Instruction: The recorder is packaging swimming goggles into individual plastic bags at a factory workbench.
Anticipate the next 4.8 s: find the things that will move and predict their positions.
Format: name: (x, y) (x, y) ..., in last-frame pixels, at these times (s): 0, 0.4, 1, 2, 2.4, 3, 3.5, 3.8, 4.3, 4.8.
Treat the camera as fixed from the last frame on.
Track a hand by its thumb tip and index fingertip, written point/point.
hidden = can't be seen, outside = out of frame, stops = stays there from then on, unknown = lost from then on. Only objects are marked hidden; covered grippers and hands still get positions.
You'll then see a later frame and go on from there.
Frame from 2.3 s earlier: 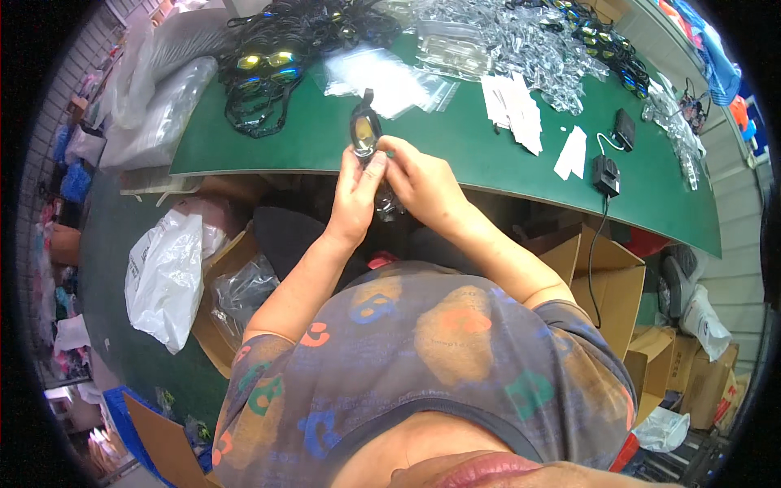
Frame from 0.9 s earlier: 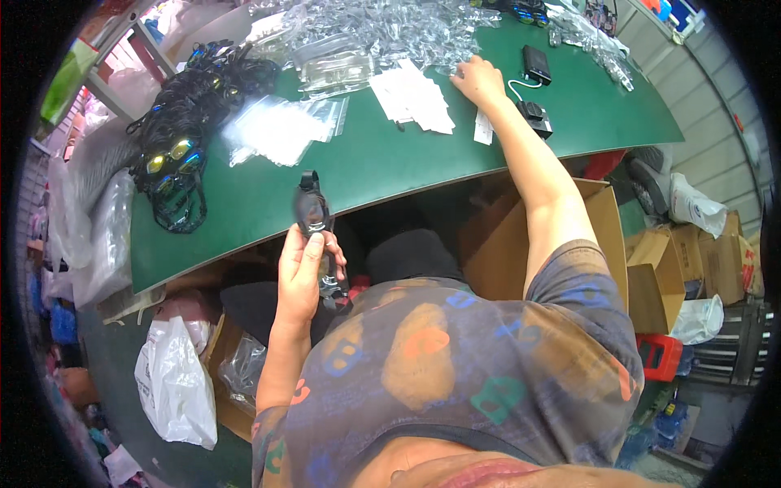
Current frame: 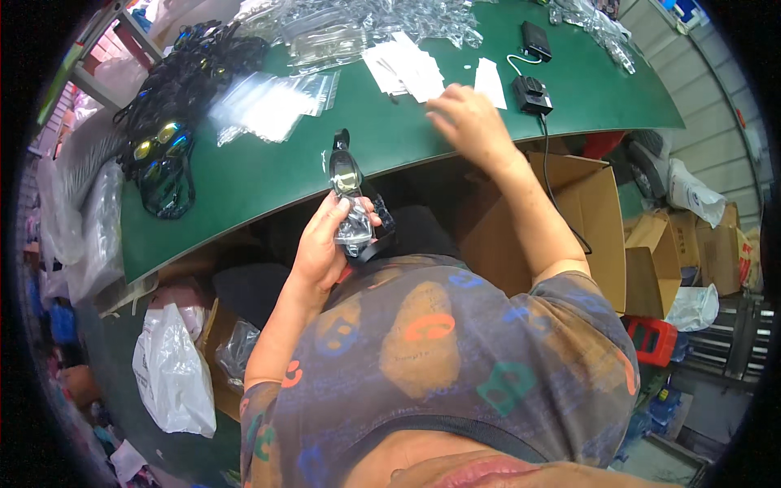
black swimming goggles with mirrored lenses: (351, 201) (354, 206) (349, 207) (354, 207) (350, 227) (288, 212) (293, 191) (296, 195) (303, 235) (275, 321)
small clear plastic accessory packet: (354, 224) (356, 226) (352, 229) (357, 235) (363, 239) (304, 230) (326, 218) (327, 215) (328, 262) (283, 354)
white paper label strip: hidden hidden (480, 76) (400, 253) (344, 211) (271, 202) (284, 193) (284, 191) (295, 232) (272, 320)
left hand: (348, 200)/(361, 188) (363, 223)/(364, 200) (359, 225)/(357, 195) (333, 202)/(361, 191) (349, 221)/(353, 196) (277, 212)/(284, 190) (289, 203)/(294, 178) (298, 202)/(280, 175) (307, 244)/(293, 216) (281, 336)/(275, 303)
right hand: (433, 122)/(432, 111) (450, 95)/(454, 91) (462, 69)/(465, 61) (386, 184)/(374, 175) (339, 163)/(330, 141) (344, 163)/(328, 173) (263, 158)/(258, 135) (253, 163)/(261, 142) (274, 198)/(281, 174) (288, 264)/(292, 274)

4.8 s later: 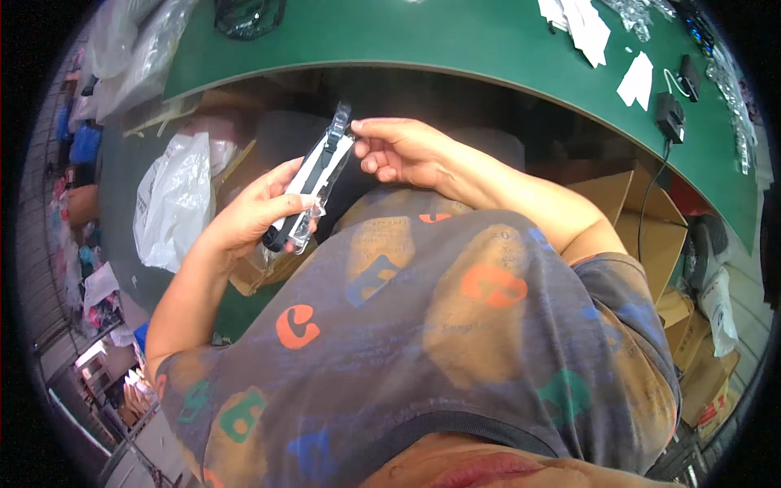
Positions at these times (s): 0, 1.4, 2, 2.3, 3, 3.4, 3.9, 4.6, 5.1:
black swimming goggles with mirrored lenses: (312, 183) (341, 161) (349, 177) (347, 158) (456, 96) (513, 89) (503, 85) (437, 104) (420, 96)
small clear plastic accessory packet: (305, 224) (336, 187) (338, 200) (336, 163) hidden hidden hidden hidden hidden
white paper label strip: (311, 181) (338, 145) (345, 159) hidden hidden hidden hidden hidden hidden
clear zip bag: hidden hidden hidden hidden hidden hidden (404, 73) (397, 115) (401, 119)
left hand: (314, 203)/(322, 164) (342, 149)/(358, 152) (358, 167)/(372, 178) (331, 110)/(378, 155) (454, 83)/(449, 49) (480, 52)/outside (388, 98)/(392, 92) (386, 123)/(378, 118) (407, 139)/(402, 134)
right hand: (356, 127)/(356, 140) (385, 143)/(366, 127) (402, 175)/(370, 133) (393, 169)/(369, 138) (443, 126)/(441, 114) (491, 113)/(491, 101) (480, 120)/(479, 99) (421, 143)/(419, 120) (418, 131)/(413, 104)

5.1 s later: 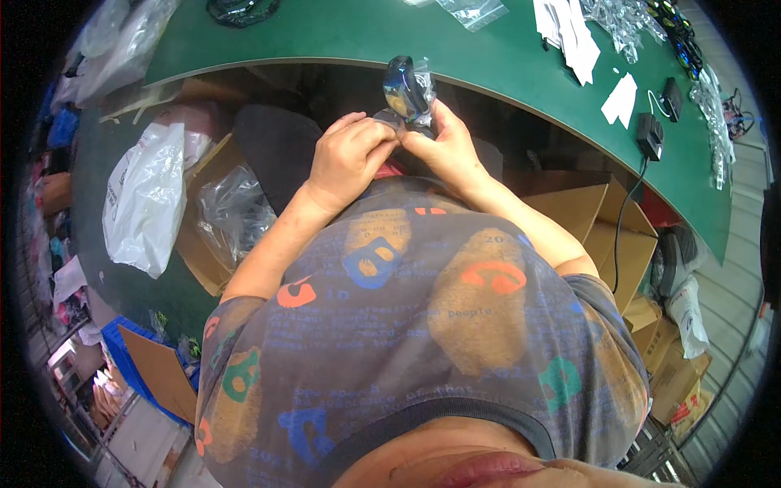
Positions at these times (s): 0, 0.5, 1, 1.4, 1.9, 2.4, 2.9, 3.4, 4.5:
black swimming goggles with mirrored lenses: (410, 100) (415, 102) (394, 147) (395, 131) (403, 133) (408, 130) (399, 138) (399, 136) (393, 136)
clear zip bag: (388, 122) (382, 121) (381, 124) (355, 105) (371, 102) (371, 95) (367, 102) (375, 95) (367, 108)
left hand: (393, 142)/(389, 137) (371, 127)/(371, 128) (371, 119)/(365, 116) (383, 133)/(382, 128) (378, 136)/(372, 134) (373, 127)/(370, 121) (360, 125)/(359, 120) (362, 123)/(359, 117) (386, 161)/(381, 160)
right hand: (404, 135)/(401, 107) (408, 135)/(408, 109) (414, 170)/(417, 135) (403, 152)/(420, 140) (415, 117)/(390, 141) (423, 128)/(388, 135) (409, 135)/(383, 148) (409, 132)/(381, 143) (388, 155)/(387, 150)

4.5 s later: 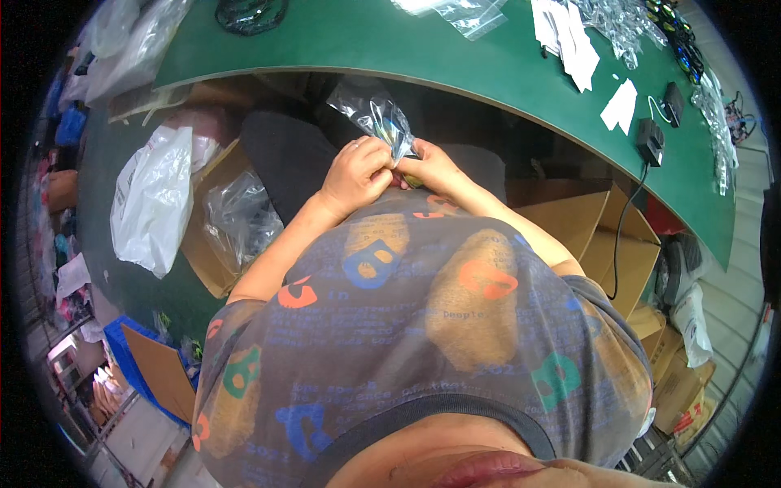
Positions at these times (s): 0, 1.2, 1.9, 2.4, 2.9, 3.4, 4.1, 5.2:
black swimming goggles with mirrored lenses: (395, 144) (373, 142) (380, 131) (379, 143) (376, 145) (377, 134) (406, 165) (422, 168)
clear zip bag: (371, 116) (356, 119) (364, 119) (367, 132) (359, 131) (375, 131) (402, 165) (416, 167)
left hand: (388, 168)/(383, 167) (372, 147)/(363, 135) (379, 149)/(380, 144) (370, 146)/(371, 141) (374, 148)/(373, 144) (374, 146)/(366, 144) (375, 160)/(369, 148) (403, 154)/(406, 137)
right hand: (391, 162)/(390, 158) (386, 169)/(390, 122) (388, 149)/(390, 137) (391, 152)/(390, 140) (374, 132)/(374, 135) (390, 147)/(390, 144) (419, 127)/(403, 156) (425, 130)/(409, 164)

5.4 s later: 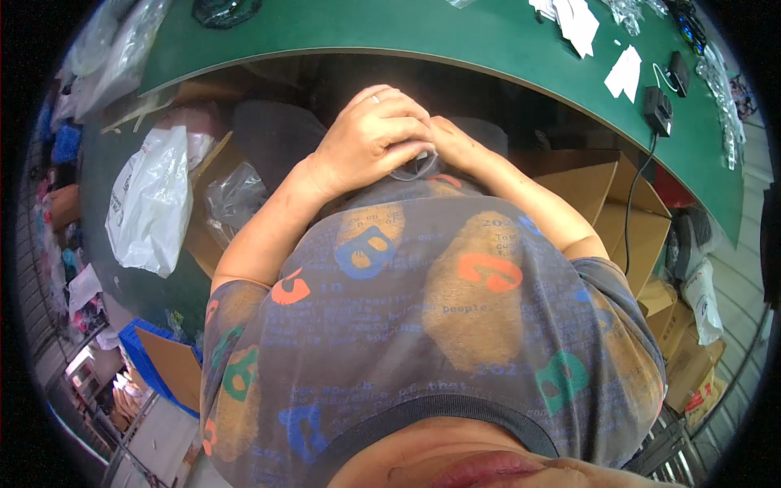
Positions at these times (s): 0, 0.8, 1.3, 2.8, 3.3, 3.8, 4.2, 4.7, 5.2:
black swimming goggles with mirrored lenses: (421, 161) (443, 149) (445, 145) (450, 146) stops
clear zip bag: (416, 165) (441, 142) (446, 135) (450, 136) (453, 137) (452, 140) (452, 142) (452, 143) (451, 136)
left hand: (415, 148)/(424, 132) (429, 142)/(431, 141) (440, 128)/(437, 126) (453, 123)/(451, 113) (457, 136)/(457, 117) (461, 134)/(459, 106) (462, 136)/(457, 113) (457, 130)/(457, 125) (462, 138)/(453, 105)
right hand: (409, 116)/(397, 141) (455, 99)/(429, 117) (466, 119)/(463, 115) (478, 120)/(474, 118) (480, 123)/(477, 123) (479, 125)/(476, 121) (473, 127)/(468, 122) (469, 123)/(467, 116) (470, 115)/(466, 115)

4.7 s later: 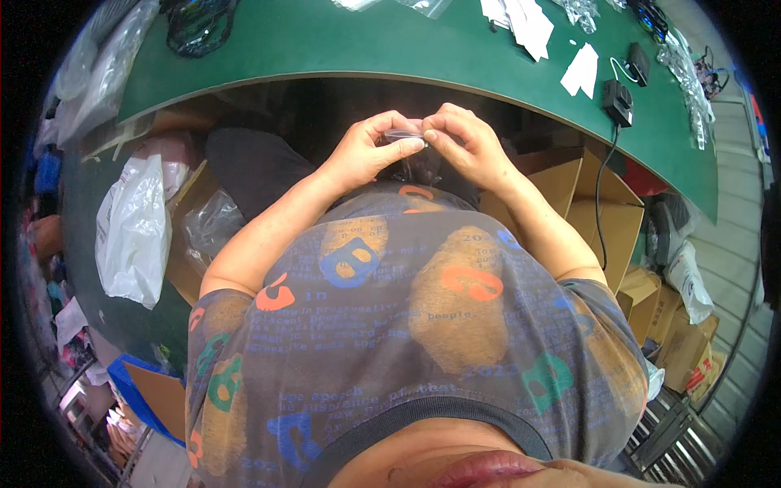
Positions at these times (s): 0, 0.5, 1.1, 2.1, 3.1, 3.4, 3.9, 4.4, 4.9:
black swimming goggles with mirrored lenses: (417, 166) (416, 164) (417, 168) (414, 165) (625, 266) hidden hidden hidden hidden
clear zip bag: (414, 157) (412, 151) (412, 156) (409, 154) (624, 260) hidden hidden hidden hidden
black swimming goggles with mirrored lenses: hidden hidden hidden outside outside hidden (315, 27) (341, 95) (299, 83)
left hand: (417, 145)/(417, 140) (422, 152)/(413, 121) (425, 151)/(413, 101) (419, 145)/(414, 122) (206, 1)/outside unknown
right hand: (428, 137)/(426, 130) (428, 129)/(425, 129) (426, 137)/(423, 131) (429, 141)/(431, 134) (673, 233)/(678, 218) (597, 115)/(599, 85) (369, 56)/(350, 50) outside outside

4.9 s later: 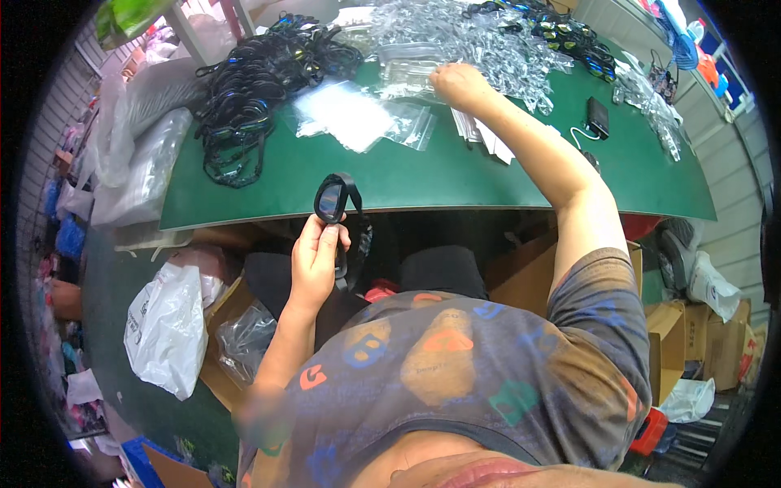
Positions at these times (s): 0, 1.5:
black swimming goggles with mirrored lenses: (334, 226) (336, 202)
left hand: (335, 225)/(344, 219) (313, 216)/(310, 192)
right hand: (442, 84)/(443, 84) (432, 250)/(418, 239)

